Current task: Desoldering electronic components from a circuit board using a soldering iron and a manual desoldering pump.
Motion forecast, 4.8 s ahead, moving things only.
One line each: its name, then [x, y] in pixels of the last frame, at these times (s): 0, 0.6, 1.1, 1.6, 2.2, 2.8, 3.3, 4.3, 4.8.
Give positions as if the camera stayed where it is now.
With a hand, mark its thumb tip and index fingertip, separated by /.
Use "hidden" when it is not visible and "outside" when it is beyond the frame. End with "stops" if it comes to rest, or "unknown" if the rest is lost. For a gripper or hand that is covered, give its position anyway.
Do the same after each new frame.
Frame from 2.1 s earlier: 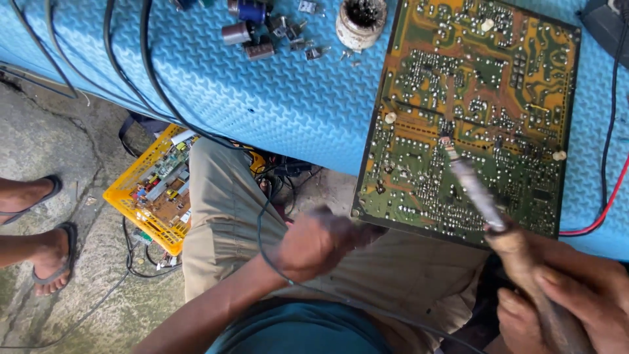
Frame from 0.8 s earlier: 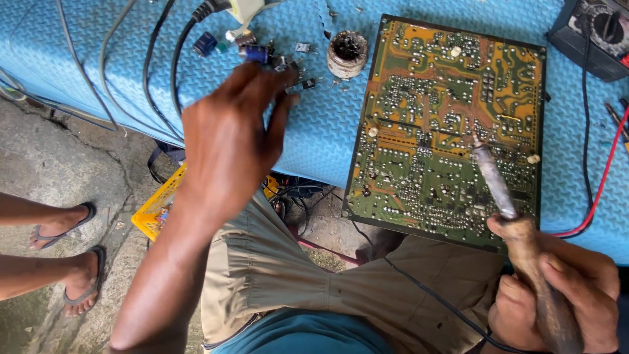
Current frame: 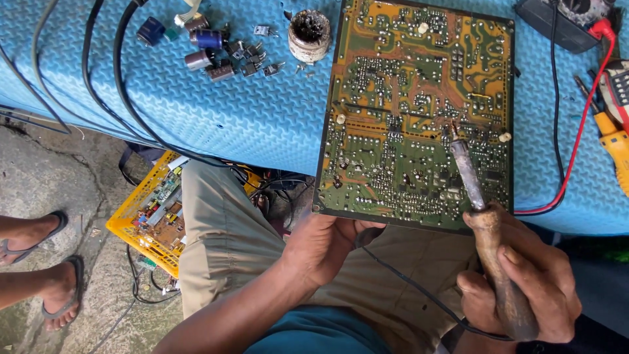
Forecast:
wooden-handled soldering iron: [486, 224] [478, 226] [446, 230] [447, 222] [449, 217] [448, 218] [449, 219] [455, 219] [454, 218]
left hand: [355, 193]/[364, 182] [337, 188]/[357, 175] [342, 183]/[358, 168] [348, 181]/[353, 159] [348, 179]/[353, 159] [346, 184]/[360, 174] [344, 178]/[363, 175] [348, 186]/[356, 177] [335, 182]/[350, 166]
right hand: [468, 281]/[507, 256] [466, 276]/[499, 252] [446, 270]/[466, 234] [477, 282]/[464, 219] [473, 261]/[477, 215] [475, 262]/[473, 221] [520, 295]/[479, 226] [507, 280]/[487, 219] [576, 332]/[487, 220]

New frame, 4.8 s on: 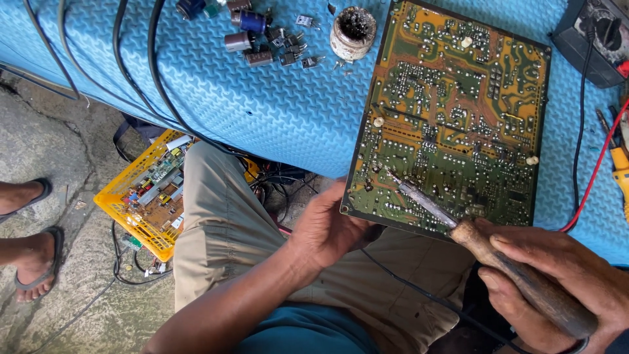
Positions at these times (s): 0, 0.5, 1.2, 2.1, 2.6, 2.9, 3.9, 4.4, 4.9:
green and orange circuit board: [450, 122] [454, 136] [453, 136] [457, 135] [464, 133] [459, 135] [480, 133] [594, 72] [511, 94]
wooden-handled soldering iron: [467, 234] [576, 253] [566, 248] [571, 245] [574, 247] [567, 249] [598, 249] outside outside
left hand: [356, 185]/[370, 171] [294, 187]/[292, 176] [304, 113]/[304, 94] [339, 197]/[347, 159] [341, 198]/[352, 155] [334, 198]/[343, 154] [333, 188]/[351, 143] [432, 150]/[404, 53] [450, 131]/[404, 75]
right hand: outside/[500, 240] [582, 281]/[563, 250] [513, 306]/[567, 282] [509, 261]/[563, 261] [509, 262]/[556, 267] [504, 263]/[557, 269] [529, 263]/[586, 274] outside [538, 228]/outside

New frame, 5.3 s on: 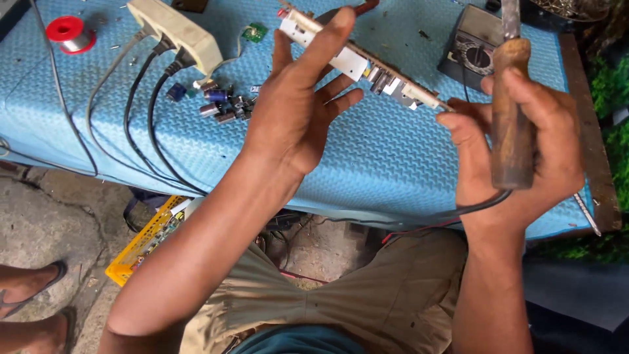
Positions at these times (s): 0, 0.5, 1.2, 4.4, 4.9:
green and orange circuit board: [366, 61] [366, 50] [357, 66] [377, 138] [375, 142]
wooden-handled soldering iron: [512, 55] [490, 77] [518, 137] [446, 230] [466, 180]
red and black desoldering pump: [360, 9] hidden hidden hidden [275, 186]
left hand: [336, 35]/[282, 24] [322, 22]/[288, 6] [279, 41]/[274, 44] [268, 7]/outside [296, 210]/[288, 202]
right hand: [458, 112]/[513, 83] [446, 119]/[489, 96] [482, 172]/[514, 155] [453, 263]/[465, 238] [440, 208]/[464, 193]

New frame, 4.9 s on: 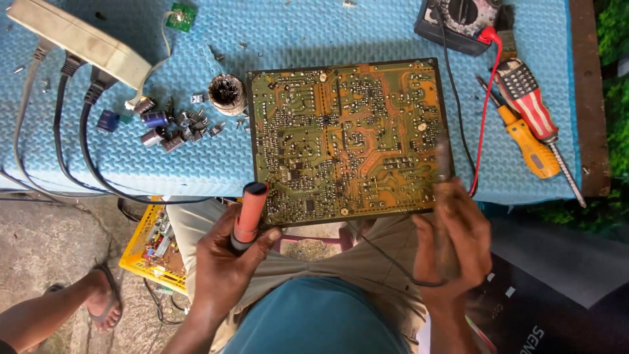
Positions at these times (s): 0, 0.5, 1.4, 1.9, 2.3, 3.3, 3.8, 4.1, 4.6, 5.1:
green and orange circuit board: [349, 141] [347, 125] stops
wooden-handled soldering iron: [445, 192] [440, 183] [398, 213] [396, 213] [398, 213] [394, 217] [395, 218] [393, 216] [394, 213] [397, 212]
red and black desoldering pump: [249, 216] [241, 191] [245, 223] [255, 223] [244, 220] [228, 223] [259, 244] [285, 271] [279, 195] [320, 115]
left hand: [275, 234]/[267, 223] [273, 207]/[256, 216] [272, 233]/[249, 208] [271, 238]/[251, 205] [253, 247]/[261, 227] [225, 237]/[253, 217] [240, 255]/[284, 263] [276, 266]/[294, 289] [293, 230]/[317, 183] [337, 149]/[326, 73]
right hand: [420, 220]/[443, 209] [415, 208]/[442, 196] [401, 238]/[412, 219] [401, 241]/[410, 219] [401, 241]/[410, 220] [396, 245]/[405, 224] [397, 244]/[406, 225] [394, 247]/[405, 223] [395, 237]/[400, 225] [396, 239]/[402, 230]

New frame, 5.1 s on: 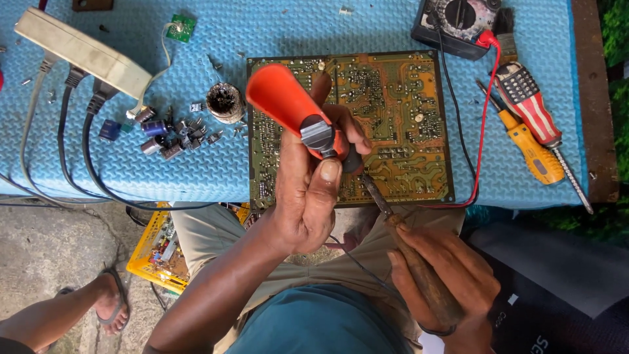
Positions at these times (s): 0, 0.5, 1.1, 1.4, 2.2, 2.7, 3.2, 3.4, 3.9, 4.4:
wooden-handled soldering iron: [395, 223] [395, 224] [451, 263] [417, 236] [399, 230] [396, 230] stops
red and black desoldering pump: [313, 128] [319, 128] [351, 134] [186, 206] [294, 247] [307, 240] [305, 246] [305, 247] [293, 273] [300, 285]
left hand: [330, 163]/[319, 86] [336, 162]/[329, 84] [350, 177]/[381, 123] [211, 241]/[189, 174] [313, 246]/[306, 233] [326, 243]/[317, 218] [322, 247]/[319, 224] [322, 247]/[319, 221] [279, 293]/[306, 281] [291, 286]/[317, 301]
right hand: [394, 251]/[400, 242] [396, 253]/[402, 232] [449, 294]/[446, 290] [420, 261]/[441, 248] [405, 259]/[419, 239] [398, 262]/[412, 241] [400, 261]/[412, 242] [397, 260]/[408, 243] stops

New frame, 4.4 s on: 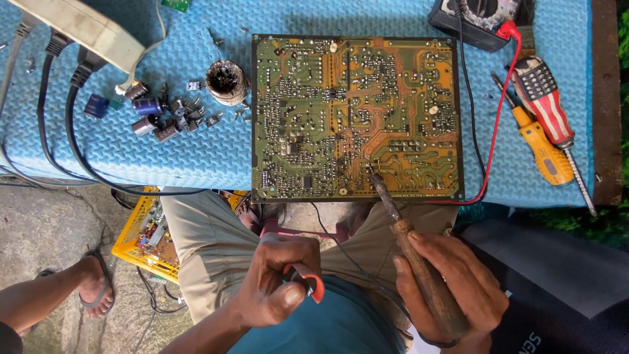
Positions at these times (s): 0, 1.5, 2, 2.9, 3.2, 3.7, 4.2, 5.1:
wooden-handled soldering iron: [402, 229] [402, 226] [403, 225] [403, 227] [403, 229] [405, 227] [464, 274] [416, 229]
red and black desoldering pump: [306, 282] [220, 243] [227, 223] [229, 177] [291, 144] [310, 135] [419, 187] [285, 283]
left hand: [300, 286]/[322, 298] [147, 274]/[273, 264] [223, 239]/[262, 246] [270, 207]/[238, 118] [329, 177]/[277, 74] [346, 168]/[310, 75] [400, 213]/[415, 127] [315, 280]/[313, 250]
right hand: [402, 258]/[415, 240] [402, 258]/[416, 241] [400, 258]/[415, 240] [400, 262]/[415, 240] [402, 262]/[413, 243] [405, 258]/[416, 244] [457, 315]/[446, 307] [421, 256]/[440, 235]

